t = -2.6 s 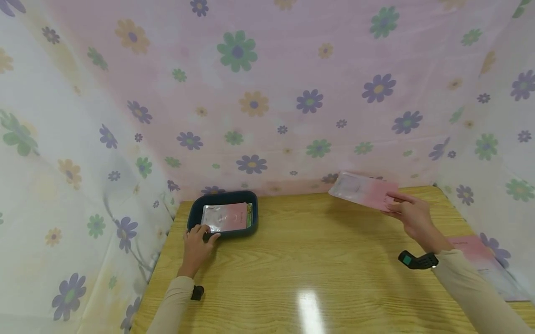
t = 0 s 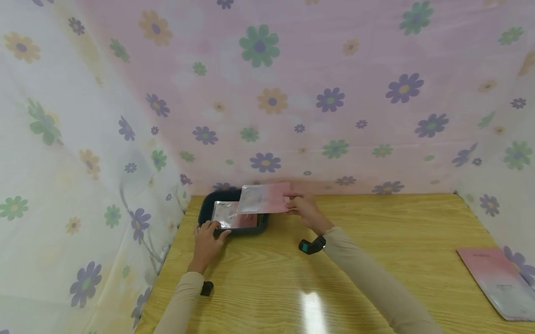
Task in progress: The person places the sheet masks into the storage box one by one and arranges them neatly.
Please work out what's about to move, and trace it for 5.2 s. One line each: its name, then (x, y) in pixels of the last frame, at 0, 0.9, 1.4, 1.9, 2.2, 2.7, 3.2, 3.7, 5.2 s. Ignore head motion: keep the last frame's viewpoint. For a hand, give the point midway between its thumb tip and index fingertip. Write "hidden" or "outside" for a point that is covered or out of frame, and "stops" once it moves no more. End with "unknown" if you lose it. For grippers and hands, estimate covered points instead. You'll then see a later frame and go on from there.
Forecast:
pink and silver sheet mask packet: (265, 199) (247, 205) (236, 208) stops
right hand: (290, 199) (268, 204) (255, 207) (256, 216) (257, 216) (278, 214) (297, 212) (318, 214) (405, 225)

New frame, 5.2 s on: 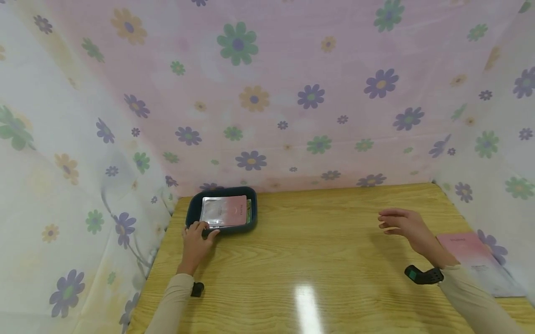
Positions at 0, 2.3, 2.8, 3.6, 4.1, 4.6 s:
pink and silver sheet mask packet: (478, 263) (408, 245) (376, 223) (315, 206) (283, 205) (250, 204)
right hand: (387, 216) (443, 256) (407, 227) (344, 207) (311, 204) (277, 203)

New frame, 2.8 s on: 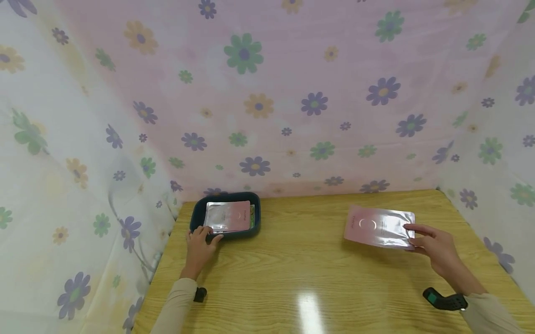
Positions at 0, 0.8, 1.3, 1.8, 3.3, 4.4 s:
pink and silver sheet mask packet: (380, 228) (318, 211) (286, 210) (254, 208) (228, 218) (228, 218)
right hand: (410, 232) (347, 212) (314, 209) (281, 208) (260, 221) unknown

